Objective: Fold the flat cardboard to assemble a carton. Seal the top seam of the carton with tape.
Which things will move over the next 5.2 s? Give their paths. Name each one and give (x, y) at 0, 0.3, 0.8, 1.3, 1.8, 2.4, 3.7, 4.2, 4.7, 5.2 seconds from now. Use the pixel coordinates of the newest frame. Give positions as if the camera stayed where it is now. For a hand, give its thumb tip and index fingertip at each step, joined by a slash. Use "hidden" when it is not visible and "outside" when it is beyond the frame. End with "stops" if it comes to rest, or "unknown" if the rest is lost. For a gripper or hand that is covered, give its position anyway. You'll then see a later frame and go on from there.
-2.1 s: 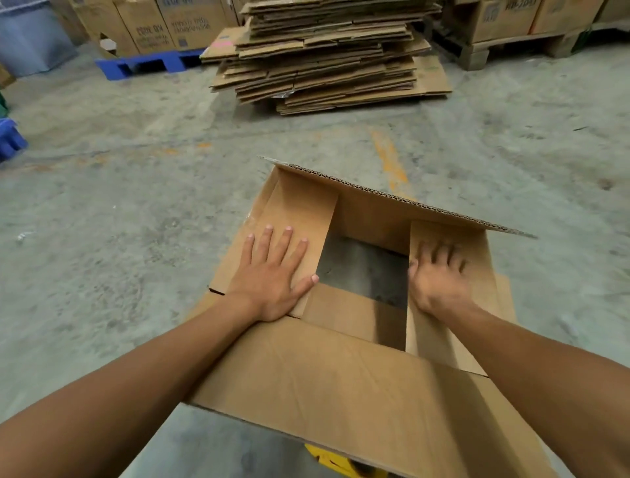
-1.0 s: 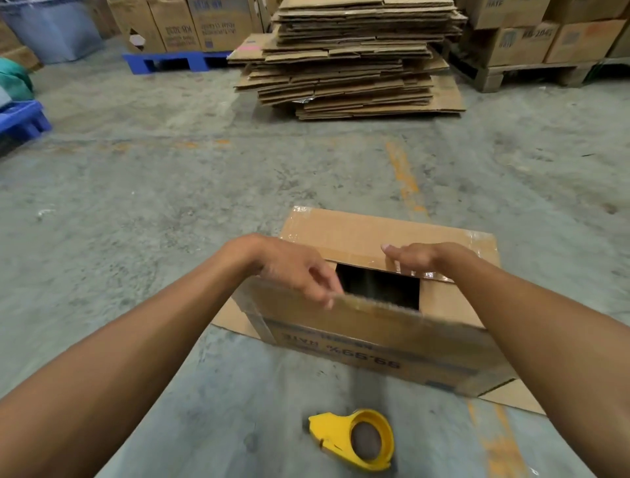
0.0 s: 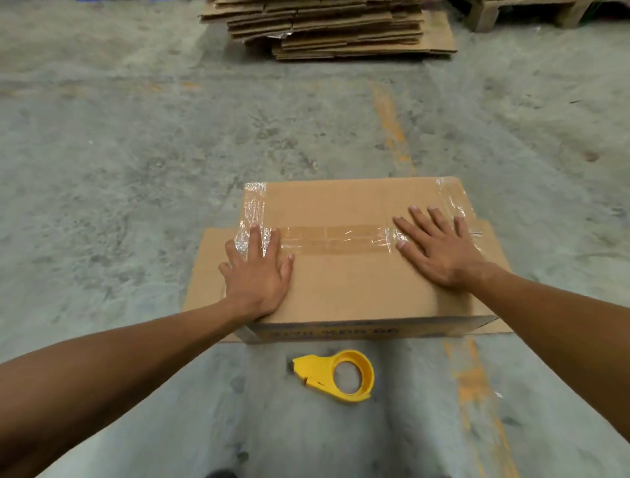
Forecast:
brown cardboard carton: (359, 258) (353, 273) stops
yellow tape dispenser: (336, 375) (336, 375) (336, 375) (328, 375) (315, 403) (374, 181) (375, 189) (348, 214) (320, 230) (320, 237)
left hand: (289, 252)/(275, 227) (294, 282)/(274, 250) (286, 271)/(285, 238) (320, 316)/(321, 262) (299, 296)/(311, 255) (285, 155)/(304, 202) (320, 195)/(318, 198) (212, 228)/(210, 240) (196, 249)/(194, 260) (208, 257)/(204, 273)
right hand: (401, 241)/(397, 214) (352, 255)/(350, 224) (319, 377)/(313, 368) (358, 409)/(306, 367) (290, 403)/(272, 384) (378, 130)/(341, 140) (379, 139)/(340, 148) (331, 202)/(315, 196) (302, 225)/(290, 216) (302, 233)/(289, 225)

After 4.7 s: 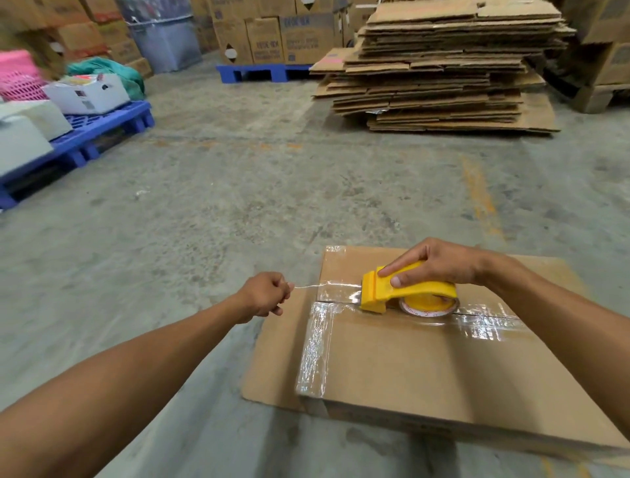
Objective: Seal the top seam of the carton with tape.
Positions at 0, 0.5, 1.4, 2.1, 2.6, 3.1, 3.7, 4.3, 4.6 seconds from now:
yellow tape dispenser: (409, 291) (408, 297) (407, 298) (404, 297) (466, 307) (472, 310) (389, 304) (376, 303) (489, 307)
left hand: (287, 286)/(284, 296) (295, 295)/(289, 310) (347, 316)/(324, 283) (362, 325)/(352, 288) (366, 327)/(355, 289) (410, 341)/(396, 295) (319, 325)/(330, 291) (327, 324)/(324, 288) (328, 324)/(324, 287)
right hand: (393, 283)/(381, 272) (391, 290)/(378, 280) (390, 293)/(377, 282) (384, 294)/(372, 282) (456, 306)/(431, 292) (450, 306)/(434, 294) (365, 298)/(355, 287) (361, 305)/(342, 291) (480, 309)/(451, 296)

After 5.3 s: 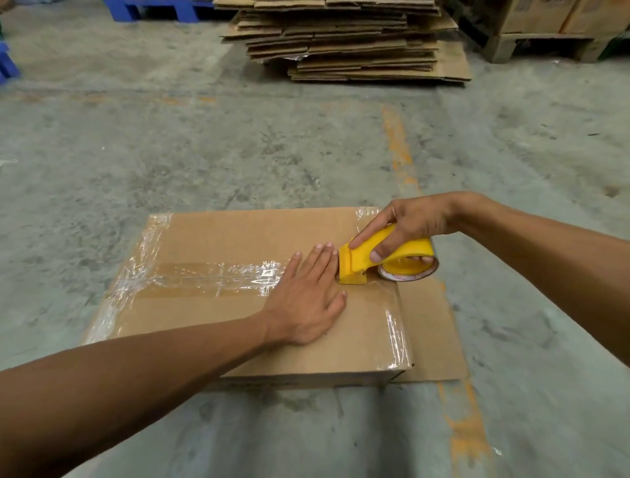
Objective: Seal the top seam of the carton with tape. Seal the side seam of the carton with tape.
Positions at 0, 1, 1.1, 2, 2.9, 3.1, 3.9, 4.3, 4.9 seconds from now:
yellow tape dispenser: (389, 255) (486, 272) (484, 276) (546, 312) (502, 209) (498, 204) (546, 314) (467, 302) (418, 294)
left hand: (343, 290)/(335, 248) (348, 291)/(345, 249) (361, 290)/(359, 248) (437, 300)/(418, 288) (429, 181)/(438, 229) (433, 198)/(441, 223) (338, 222)/(339, 225) (402, 172)/(403, 177) (399, 178)/(394, 187)
right hand: (369, 260)/(351, 248) (481, 277)/(451, 261) (475, 279)/(449, 265) (514, 296)/(493, 295) (523, 163)/(472, 165) (516, 158)/(466, 160) (546, 273)/(509, 263) (467, 264)/(462, 253) (417, 263)/(419, 249)

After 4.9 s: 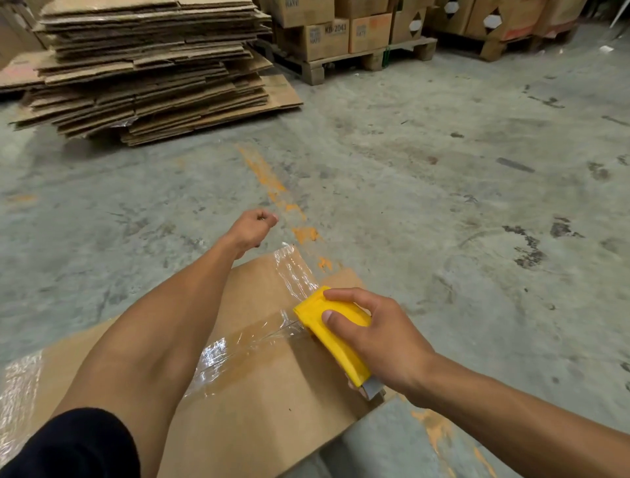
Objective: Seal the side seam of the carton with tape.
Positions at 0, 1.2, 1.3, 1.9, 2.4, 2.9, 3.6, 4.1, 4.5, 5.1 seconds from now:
yellow tape dispenser: (337, 335) (351, 335) (348, 331) (334, 362) (347, 357) (341, 349) (331, 353) (335, 356) (336, 354) (340, 357)
left hand: (276, 216)/(276, 225) (273, 225)/(273, 235) (276, 215)/(275, 227) (278, 216)/(276, 227) (271, 239)/(259, 257) (289, 223)/(287, 236) (284, 227)/(280, 243) (258, 211)/(263, 212) (306, 277)/(306, 249) (301, 255)/(300, 234)
right hand: (322, 306)/(318, 289) (339, 309)/(334, 294) (336, 307)/(331, 289) (325, 339)/(321, 313) (339, 335)/(331, 311) (334, 324)/(331, 300) (324, 333)/(323, 306) (329, 333)/(326, 308) (328, 326)/(327, 309) (324, 325)/(323, 314)

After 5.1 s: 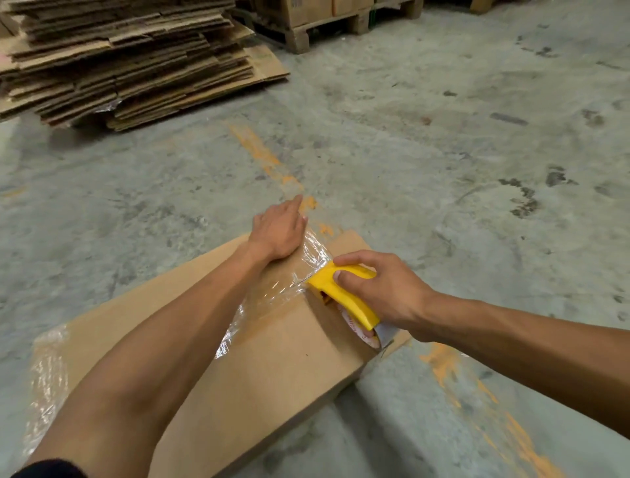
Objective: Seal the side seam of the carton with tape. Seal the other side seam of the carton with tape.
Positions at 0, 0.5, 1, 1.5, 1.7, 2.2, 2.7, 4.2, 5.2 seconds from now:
brown cardboard carton: (217, 347) (217, 347) (217, 347) (217, 347) (217, 347) (217, 347) (217, 347) (214, 342) (328, 251)
yellow tape dispenser: (348, 301) (338, 270) (408, 309) (408, 319) (425, 332) (419, 349) (452, 369) (222, 269) (329, 232)
left hand: (303, 218)/(300, 199) (312, 231)/(314, 232) (301, 222)/(304, 227) (362, 267)/(359, 274) (362, 265)/(354, 275) (373, 281)/(353, 281) (374, 286)/(352, 284) outside/(106, 415) (340, 309)/(339, 286)
right hand: (331, 272)/(329, 265) (319, 241)/(320, 239) (390, 282)/(381, 273) (390, 288)/(383, 278) (412, 303)/(402, 293) (398, 315)/(388, 317) (417, 339)/(426, 350) (197, 235)/(198, 232) (314, 197)/(300, 195)

